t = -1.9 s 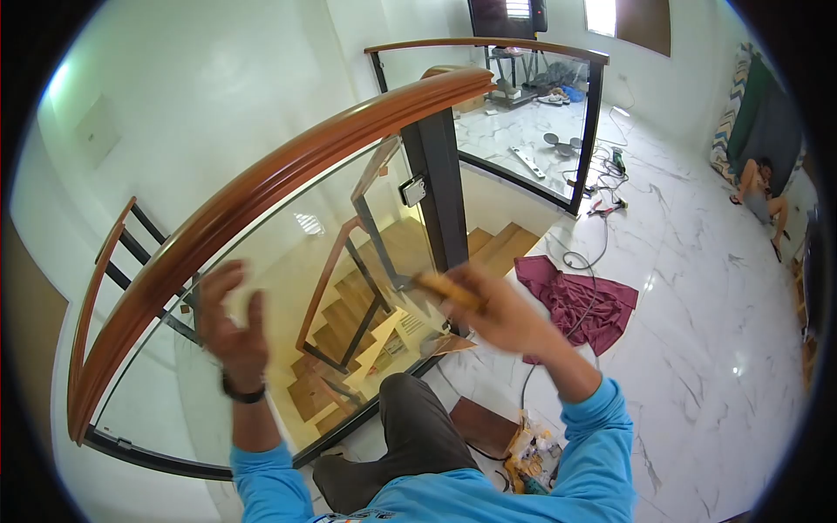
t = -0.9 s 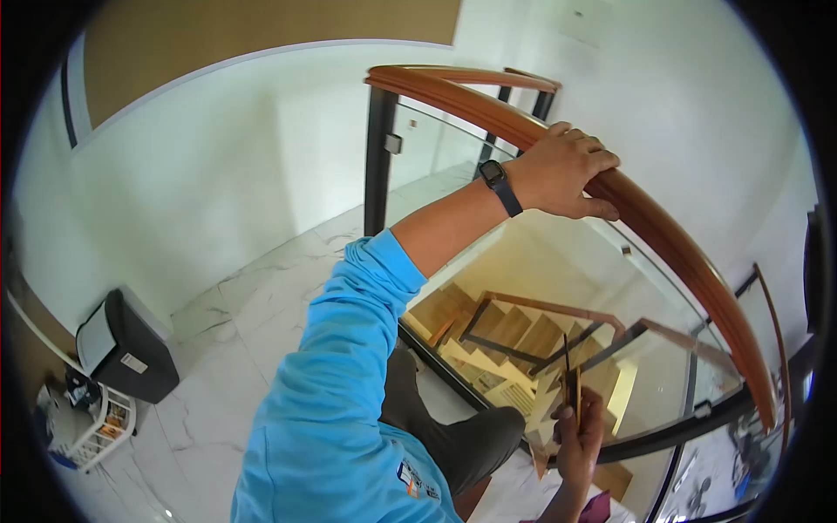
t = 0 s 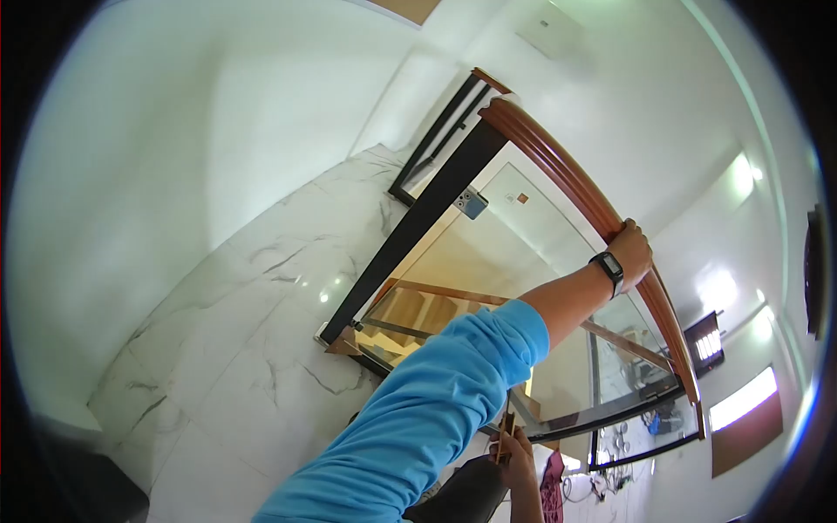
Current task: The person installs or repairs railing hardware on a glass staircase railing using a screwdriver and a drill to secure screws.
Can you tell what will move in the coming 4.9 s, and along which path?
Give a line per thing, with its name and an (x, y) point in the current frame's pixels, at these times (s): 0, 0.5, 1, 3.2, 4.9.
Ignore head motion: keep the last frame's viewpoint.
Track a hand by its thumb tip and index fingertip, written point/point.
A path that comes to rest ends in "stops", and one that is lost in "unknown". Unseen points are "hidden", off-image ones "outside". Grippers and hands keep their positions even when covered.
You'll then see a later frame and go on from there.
yellow folding hex key set: (505, 435) (442, 517) outside hidden hidden

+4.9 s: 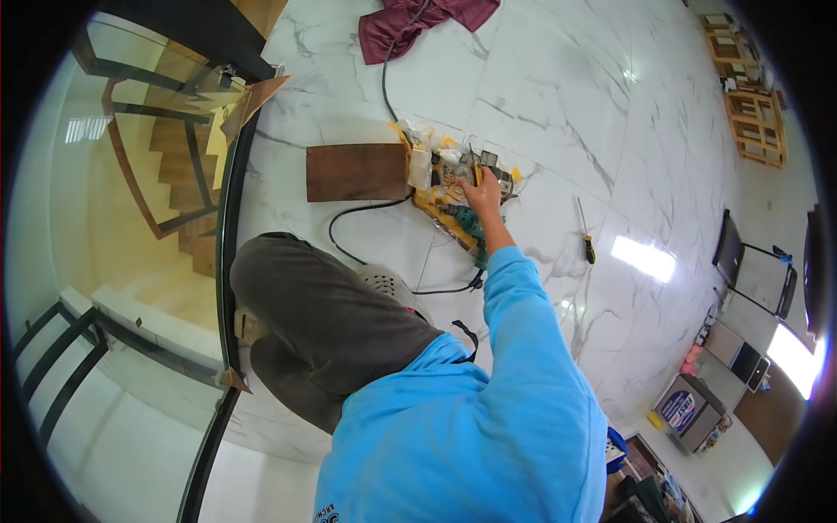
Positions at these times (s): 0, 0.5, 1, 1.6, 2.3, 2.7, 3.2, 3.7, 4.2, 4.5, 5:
small clear plastic screw bag: hidden hidden (474, 175) (279, 295) (278, 459) (265, 506) (277, 480) (274, 471) (278, 474) (276, 477) (276, 470)

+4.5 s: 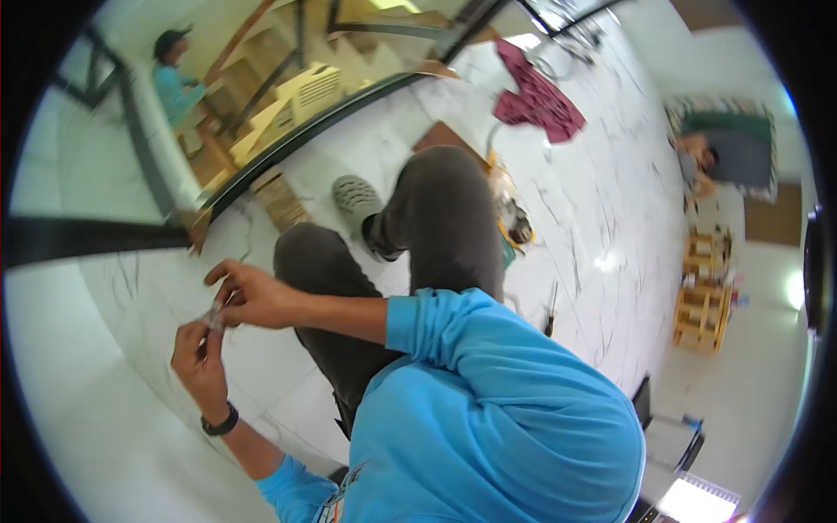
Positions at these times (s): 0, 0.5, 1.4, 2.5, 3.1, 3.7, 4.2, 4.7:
yellow folding hex key set: (509, 222) (509, 222) (509, 222) (527, 220) (518, 139) (458, 164) (461, 191) (466, 167)
small clear plastic screw bag: (213, 318) (239, 297) (389, 110) hidden hidden hidden hidden hidden
left hand: (213, 328)/(207, 322) (236, 302)/(231, 299) (379, 111)/(377, 107) (395, 161)/(395, 159) (473, 110)/(475, 109) (451, 169)/(449, 155) (449, 172)/(456, 154) (442, 123)/(440, 118)
right hand: (223, 321)/(210, 286) (247, 289)/(247, 268) (419, 117)/(418, 101) (521, 224)/(523, 221) (528, 135)/(508, 123) (455, 147)/(433, 137) (442, 144)/(421, 170) (446, 165)/(429, 157)

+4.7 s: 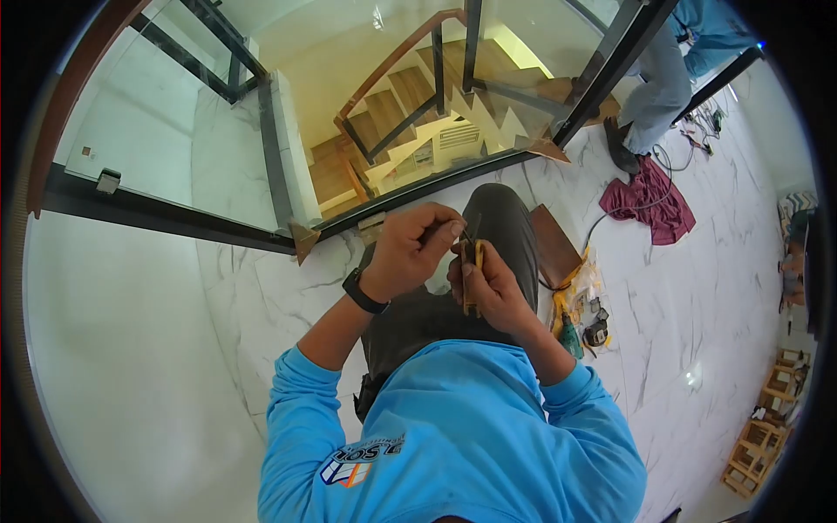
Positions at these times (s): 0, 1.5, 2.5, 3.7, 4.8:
yellow folding hex key set: (472, 273) (485, 278) (472, 280) (452, 282) (443, 292)
small metal screw: hidden hidden (385, 267) (401, 270) (428, 261)
left hand: (459, 233)/(461, 226) (480, 277)/(476, 273) (379, 268)/(401, 272) (398, 275)/(395, 267) (419, 258)/(428, 254)
right hand: (467, 265)/(458, 255) (486, 241)/(472, 246) (452, 280)/(459, 283) (437, 290)/(446, 267) (432, 309)/(431, 277)

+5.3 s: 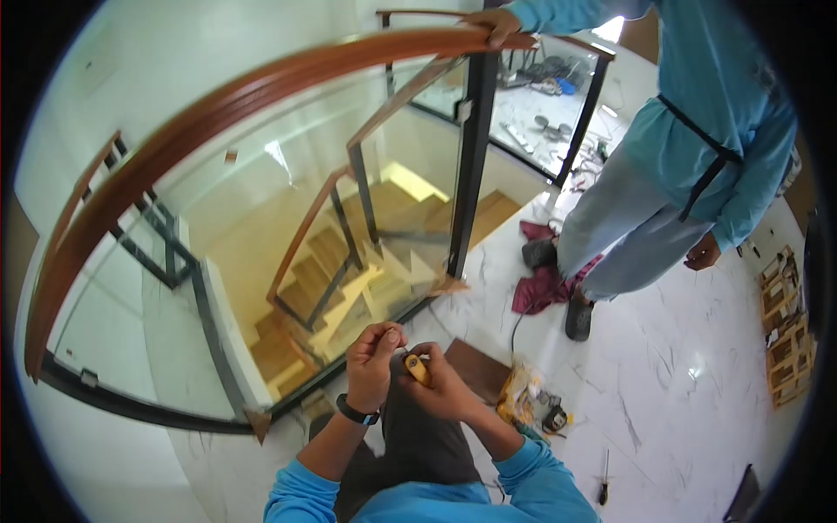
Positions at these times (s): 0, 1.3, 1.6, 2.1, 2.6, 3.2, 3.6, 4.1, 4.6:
yellow folding hex key set: (417, 369) (506, 129) (506, 120) (515, 121) (519, 125) (521, 131) (523, 133) (510, 126) (511, 123)
left hand: (392, 333)/(398, 331) (483, 113)/(485, 113) (482, 113)/(484, 113) (498, 117)/(501, 117) (503, 112)/(505, 116) (506, 115)/(509, 119) (505, 116)/(506, 119) (470, 113)/(481, 124) (462, 112)/(480, 122)
right hand: (405, 381)/(411, 355) (513, 142)/(509, 121) (515, 135)/(506, 115) (508, 122)/(509, 131) (518, 122)/(517, 127) (524, 119)/(520, 134) (525, 123)/(519, 135) (518, 125)/(514, 135) (517, 116)/(516, 129)

